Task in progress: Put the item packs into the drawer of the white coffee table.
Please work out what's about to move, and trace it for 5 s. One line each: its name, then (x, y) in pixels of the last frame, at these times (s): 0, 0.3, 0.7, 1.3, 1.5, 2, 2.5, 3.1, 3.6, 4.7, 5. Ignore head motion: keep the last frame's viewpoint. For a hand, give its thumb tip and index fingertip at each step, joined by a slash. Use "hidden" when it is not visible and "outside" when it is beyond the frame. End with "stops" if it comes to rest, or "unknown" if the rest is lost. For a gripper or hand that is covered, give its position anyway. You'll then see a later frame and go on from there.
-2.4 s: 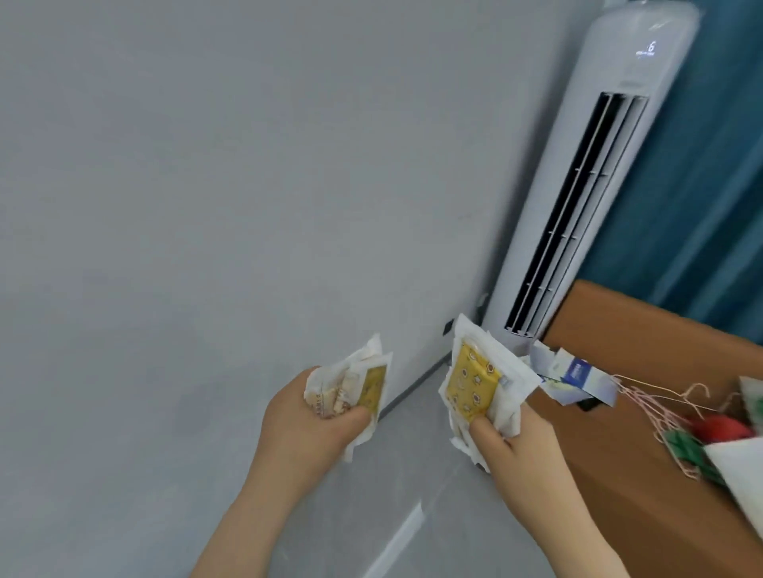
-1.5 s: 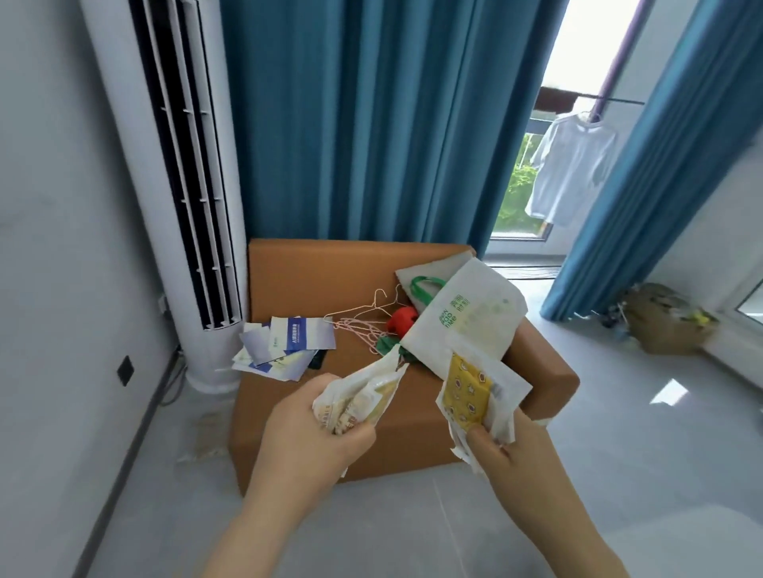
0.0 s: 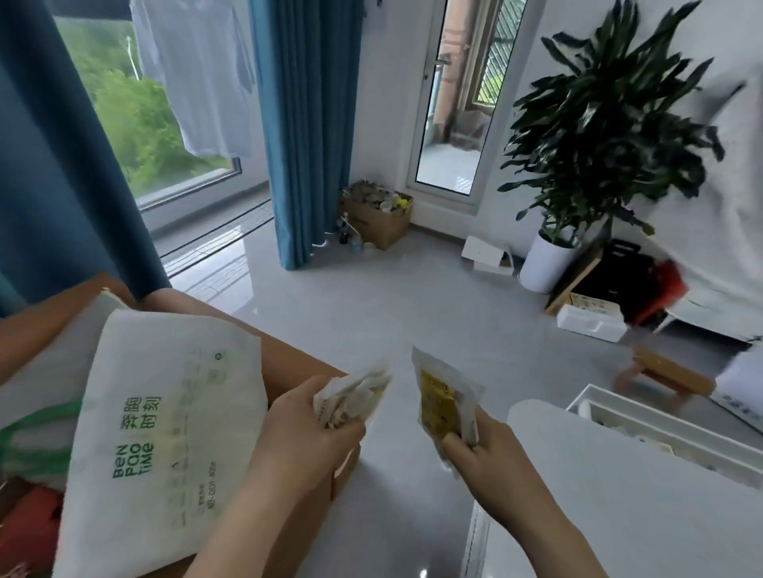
bunch of yellow and clear snack packs: (352, 398) (430, 315) (467, 279) (512, 243) (537, 235) (579, 225) (628, 234) (713, 264) (758, 275) outside (738, 396)
bunch of yellow and clear snack packs: (445, 405) (492, 340) (511, 313) (541, 282) (562, 277) (603, 265) (636, 270) (709, 293) (740, 292) (725, 360) (701, 388)
left hand: (359, 415)/(350, 411) (432, 330)/(422, 325) (462, 290)/(457, 283) (505, 247)/(503, 242) (529, 237)/(526, 233) (573, 227)/(572, 224) (621, 235)/(621, 231) (703, 261)/(704, 260) (748, 273)/(753, 268) outside (738, 392)/(743, 396)
right hand: (447, 436)/(449, 446) (503, 353)/(498, 348) (520, 313)/(516, 310) (547, 273)/(543, 268) (567, 267)/(564, 265) (604, 259)/(605, 252) (632, 261)/(631, 264) (700, 290)/(702, 288) (719, 295)/(727, 298) (714, 360)/(704, 368) (696, 388)/(681, 384)

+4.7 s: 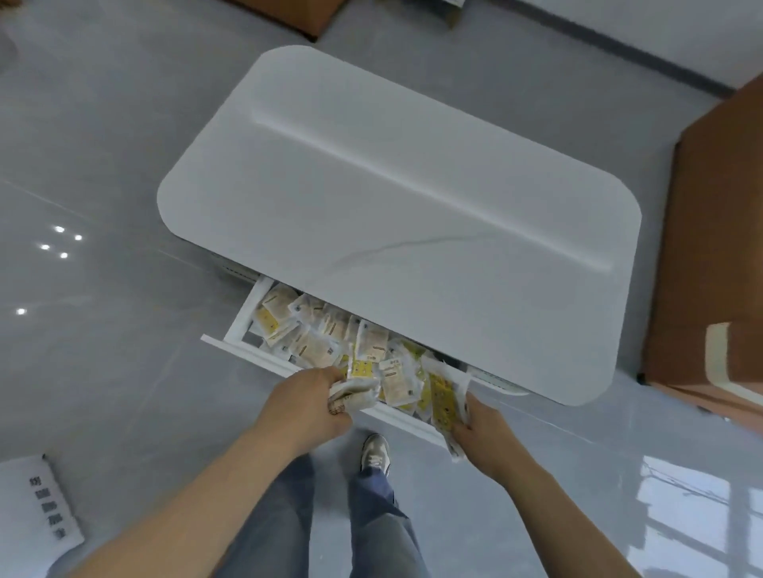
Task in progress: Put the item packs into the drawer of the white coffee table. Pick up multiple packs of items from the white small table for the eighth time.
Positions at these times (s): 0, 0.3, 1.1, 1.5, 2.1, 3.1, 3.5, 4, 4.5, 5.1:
bunch of yellow and clear snack packs: (354, 394) (355, 377) (362, 365) (367, 358) (374, 345) hidden hidden hidden hidden hidden
bunch of yellow and clear snack packs: (446, 402) (423, 384) (409, 370) (419, 369) (415, 361) (464, 444) hidden hidden hidden hidden
left hand: (346, 412)/(343, 397) (346, 387)/(348, 376) (354, 366)/(353, 357) (360, 352)/(359, 352) (385, 365)/(384, 355) (593, 349)/(593, 320) unknown
right hand: (449, 410)/(451, 402) (422, 388)/(430, 404) (424, 381)/(418, 372) (434, 379)/(428, 376) (439, 387)/(437, 379) (731, 450)/(748, 403) unknown

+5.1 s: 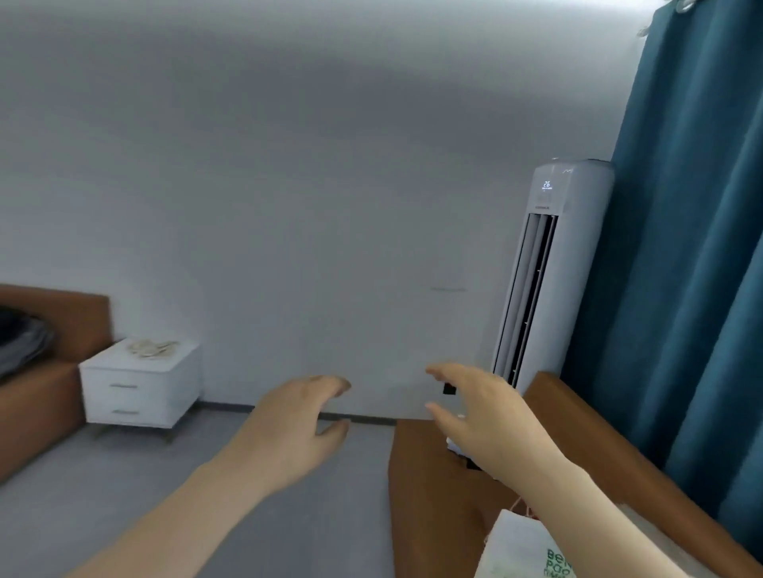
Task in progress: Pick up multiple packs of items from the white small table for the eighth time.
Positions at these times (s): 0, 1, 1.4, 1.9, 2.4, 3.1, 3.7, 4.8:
left hand: (351, 414)/(355, 378) (303, 296)/(301, 285) (279, 288)/(277, 279) (231, 275)/(228, 269) (197, 266)/(194, 261) (140, 270)/(139, 268) (139, 285)/(139, 286) (142, 338)/(130, 338)
right hand: (426, 398)/(422, 355) (332, 292)/(328, 280) (303, 283)/(299, 274) (256, 273)/(252, 267) (222, 263)/(218, 259) (171, 273)/(170, 271) (168, 289)/(167, 290) (168, 337)/(174, 337)

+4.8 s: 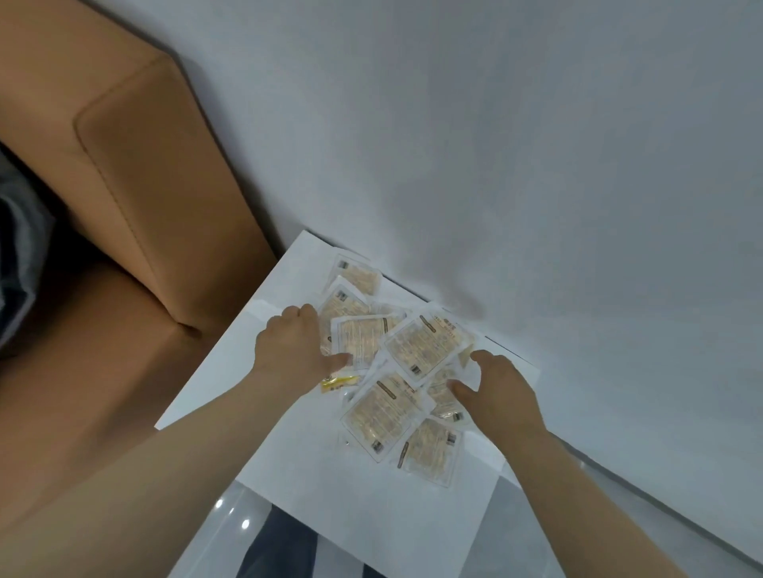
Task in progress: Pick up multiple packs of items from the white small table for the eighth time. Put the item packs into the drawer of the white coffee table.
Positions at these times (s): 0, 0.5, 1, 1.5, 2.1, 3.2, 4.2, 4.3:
bunch of beige-labelled snack packs: (354, 331) (359, 330) (360, 331) (356, 333) (325, 331) (351, 359) hidden hidden
bunch of beige-labelled snack packs: (427, 343) (429, 342) (430, 338) (428, 337) (449, 331) outside hidden hidden
left hand: (353, 351)/(312, 322) (362, 349)/(322, 309) (359, 347)/(325, 308) (356, 350)/(323, 317) (323, 344)/(304, 318) (269, 460)/(212, 318) unknown
right hand: (451, 377)/(470, 354) (415, 358)/(466, 357) (414, 362)/(453, 349) (421, 363)/(445, 347) (451, 354)/(466, 334) outside unknown

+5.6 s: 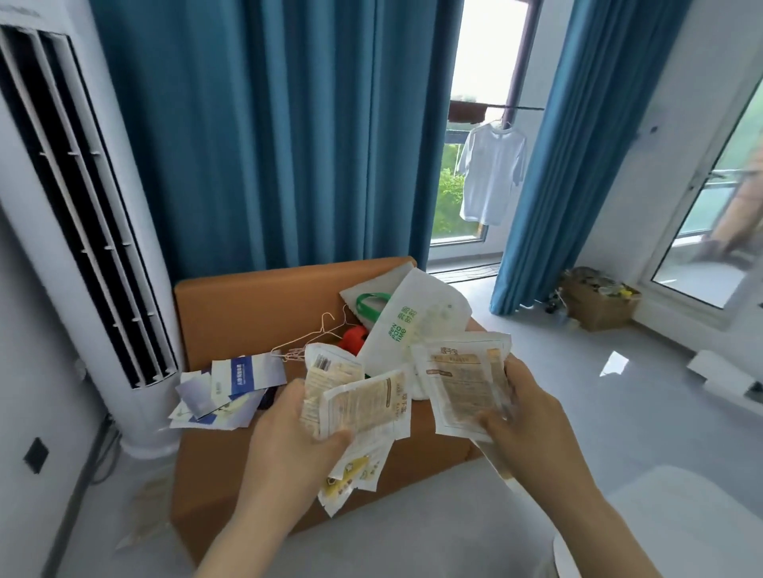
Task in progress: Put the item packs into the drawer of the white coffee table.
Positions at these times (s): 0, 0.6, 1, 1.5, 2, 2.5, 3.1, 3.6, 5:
bunch of beige-labelled snack packs: (354, 412) (448, 307) (504, 285) (582, 273) (617, 282) (680, 302) outside outside outside
bunch of beige-labelled snack packs: (464, 385) (526, 313) (569, 294) (643, 290) (665, 305) (722, 331) outside outside outside
left hand: (351, 431)/(337, 398) (446, 306)/(440, 285) (500, 283)/(498, 266) (580, 271)/(580, 257) (609, 277)/(610, 270) (671, 298)/(672, 292) (762, 314)/outside outside outside
right hand: (479, 408)/(486, 379) (534, 321)/(542, 303) (572, 298)/(578, 283) (645, 294)/(653, 279) (663, 307)/(676, 297) (721, 336)/(731, 329) outside outside outside

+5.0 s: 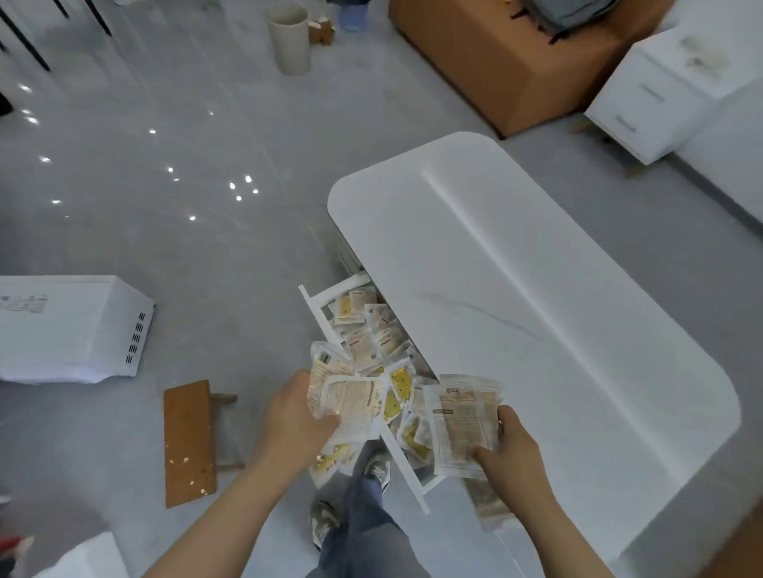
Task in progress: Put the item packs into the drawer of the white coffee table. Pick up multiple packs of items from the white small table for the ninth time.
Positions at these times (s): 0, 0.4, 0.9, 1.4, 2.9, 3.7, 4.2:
bunch of beige-labelled snack packs: (347, 403) (363, 351) (373, 338) (381, 336) (389, 344) hidden hidden
bunch of beige-labelled snack packs: (465, 427) (450, 390) (423, 394) (409, 400) (414, 375) hidden hidden
left hand: (337, 411)/(326, 385) (354, 358)/(350, 335) (366, 341)/(364, 326) (377, 342)/(377, 328) (383, 327)/(392, 315) unknown
right hand: (475, 451)/(479, 423) (462, 408)/(465, 388) (432, 412)/(434, 391) (414, 409)/(419, 394) (423, 354)/(429, 336) unknown

